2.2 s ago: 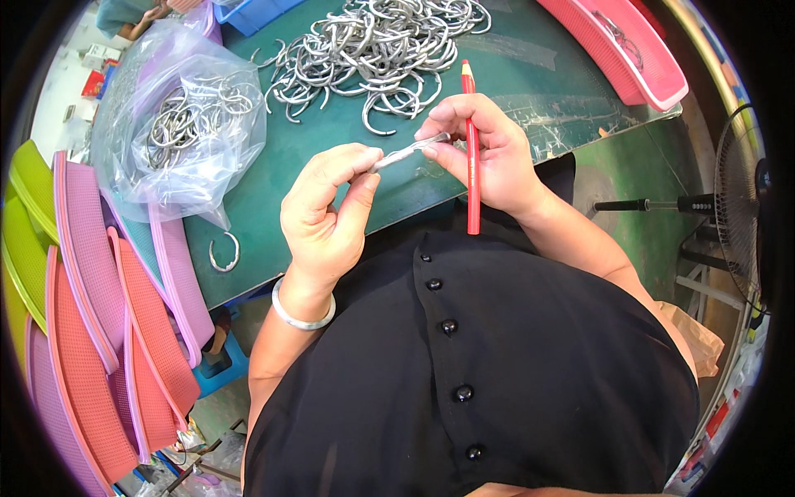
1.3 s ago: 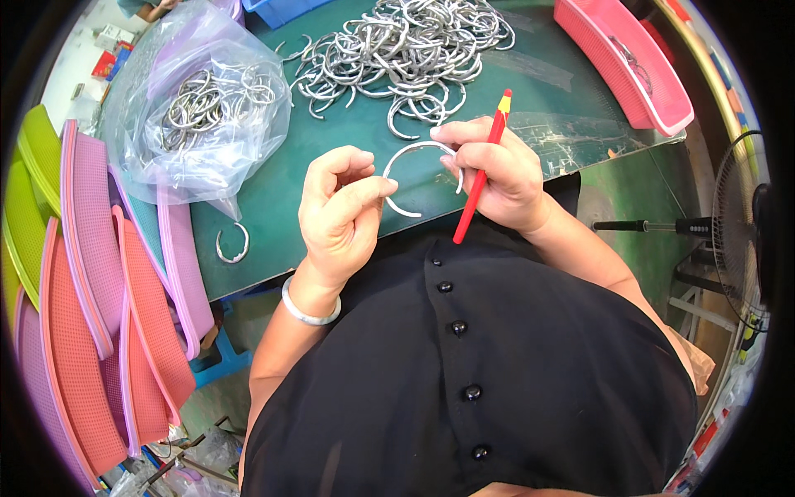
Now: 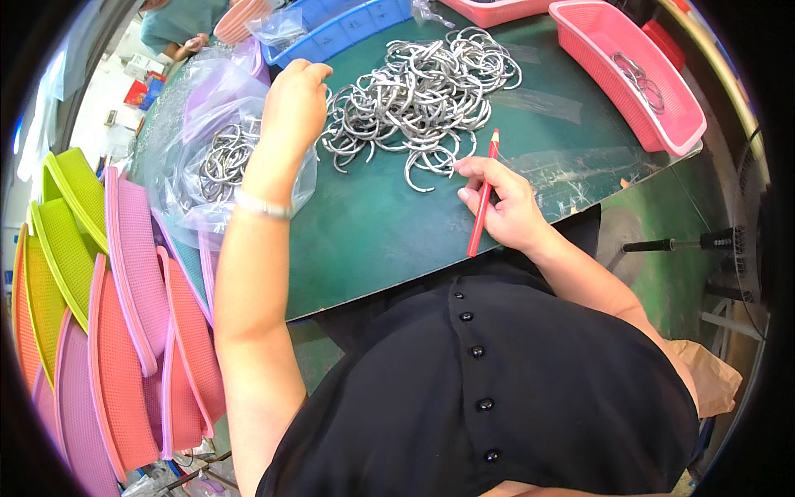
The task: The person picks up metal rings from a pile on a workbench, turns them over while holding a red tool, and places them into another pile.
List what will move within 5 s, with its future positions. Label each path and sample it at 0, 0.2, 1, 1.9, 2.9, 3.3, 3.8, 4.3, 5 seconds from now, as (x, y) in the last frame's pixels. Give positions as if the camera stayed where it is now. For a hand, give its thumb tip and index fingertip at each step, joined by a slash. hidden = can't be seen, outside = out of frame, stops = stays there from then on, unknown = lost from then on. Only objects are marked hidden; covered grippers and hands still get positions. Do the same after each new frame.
red grease pencil: (484, 194) (485, 193) (483, 195) (518, 130) (489, 183) (454, 227) (479, 213) (485, 206) (493, 212)
open silver metal ring: (320, 100) (320, 99) (309, 64) (444, 125) (423, 170) (402, 194) (410, 194) (435, 207) (434, 217)
left hand: (317, 87)/(326, 75) (304, 102)/(310, 98) (307, 54)/(312, 59) (437, 158)/(425, 98) (387, 185)/(407, 178) (385, 193)/(401, 185) (374, 203)/(381, 187) (401, 226)/(403, 211) (396, 230)/(401, 216)
right hand: (464, 194)/(464, 171) (464, 193)/(465, 171) (466, 195)/(462, 171) (470, 116)/(473, 111) (452, 186)/(452, 152) (429, 228)/(417, 203) (447, 207)/(447, 193) (457, 201)/(459, 189) (471, 201)/(466, 205)

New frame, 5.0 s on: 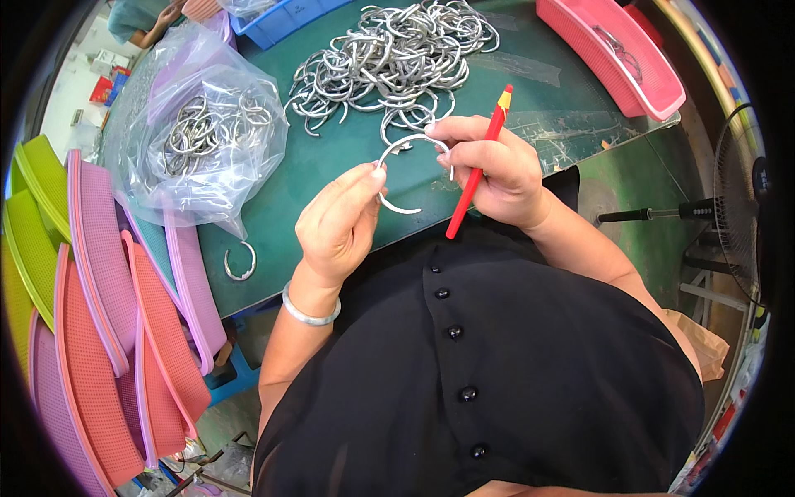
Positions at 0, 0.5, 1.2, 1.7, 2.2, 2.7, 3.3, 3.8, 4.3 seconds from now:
red grease pencil: (479, 164) (481, 150) (472, 154) (459, 157) (457, 159) (456, 160) (455, 159) (470, 147) (463, 142)
open silver metal ring: (415, 173) (401, 153) (309, 131) hidden hidden hidden hidden hidden hidden
open silver metal ring: hidden hidden hidden hidden hidden (363, 38) (369, 77) (376, 120) (386, 157)
left hand: (375, 186)/(382, 168) (366, 170)/(384, 174) (281, 162)/(298, 158) (248, 123)/(226, 105) (350, 68)/(346, 58) (352, 33)/(347, 40) (356, 38)/(342, 41) (356, 100)/(374, 107) (412, 147)/(430, 159)
right hand: (455, 154)/(451, 155) (445, 133)/(432, 125) (445, 143)/(436, 125) (441, 149)/(433, 133) (440, 151)/(435, 135) (438, 151)/(434, 137) (437, 151)/(433, 138) (439, 135)/(436, 119) (429, 133)/(420, 117)

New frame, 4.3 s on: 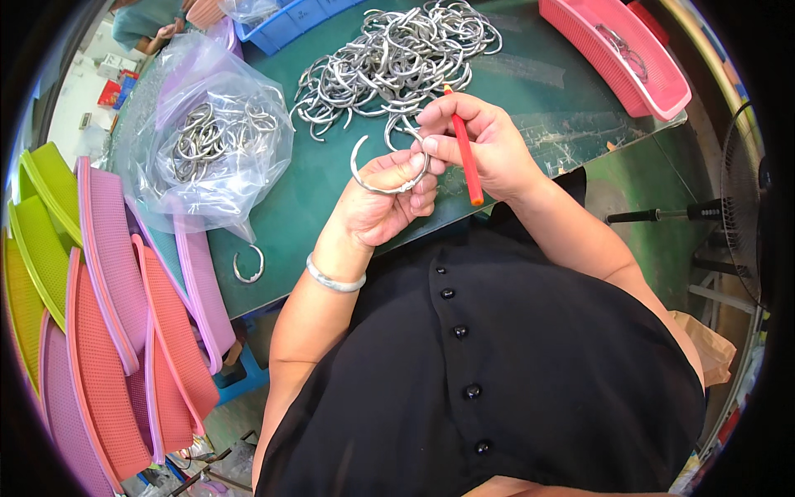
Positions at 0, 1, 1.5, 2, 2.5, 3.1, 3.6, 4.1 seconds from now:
red grease pencil: (465, 147) (482, 138) (480, 145) (466, 151) (458, 156) (471, 152) (474, 188) (453, 196)
open silver metal ring: (389, 163) (403, 146) (400, 147) (393, 152) (399, 156) (414, 157) (390, 177) (378, 183)
left hand: (415, 152)/(433, 164) (368, 165)/(386, 154) (362, 166)/(378, 162) (365, 169)/(376, 166) (385, 182)/(385, 176) (382, 188)/(384, 175) (367, 176)/(366, 158) (375, 172)/(382, 158)
right hand: (431, 139)/(421, 123) (442, 126)/(436, 113) (439, 129)/(431, 117) (435, 149)/(423, 118) (434, 162)/(420, 120) (438, 156)/(435, 122) (440, 178)/(431, 172) (420, 204)/(404, 186)

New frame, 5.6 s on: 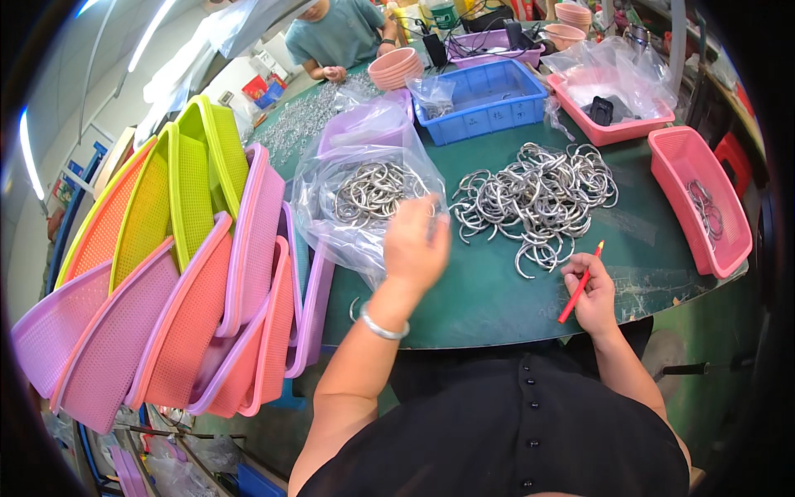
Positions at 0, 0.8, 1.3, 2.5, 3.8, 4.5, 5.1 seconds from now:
red grease pencil: (581, 283) (577, 286) (591, 294) (604, 288) (560, 286) (556, 297) (544, 310)
open silver metal ring: (530, 262) (530, 264) (529, 263) (505, 215) (511, 280) (513, 281) (508, 289)
left hand: (442, 221)/(435, 198) (521, 284)/(520, 275) (506, 284)/(505, 275) (497, 222)/(499, 232) (488, 270)/(490, 286) (485, 275)/(498, 272) (490, 277)/(502, 271)
right hand: (568, 278)/(571, 259) (565, 281)/(569, 265) (581, 296)/(589, 278) (592, 285)/(596, 266) (535, 280)/(538, 259) (530, 296)/(535, 268) (521, 312)/(527, 286)

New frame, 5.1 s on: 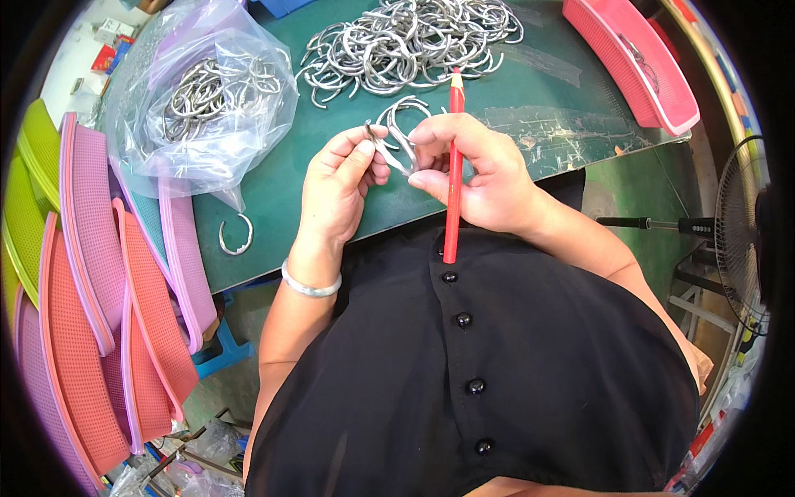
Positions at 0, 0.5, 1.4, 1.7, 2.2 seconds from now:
red grease pencil: (455, 168) (474, 142) stops
open silver metal ring: (393, 149) (433, 135) (400, 126) stops
left hand: (365, 141)/(381, 130) (406, 165)/(410, 148) (360, 133)/(374, 135) stops
right hand: (421, 177)/(419, 138) (438, 138)/(442, 109) (439, 134)/(436, 102) (437, 131)/(431, 106) (444, 124)/(431, 107)

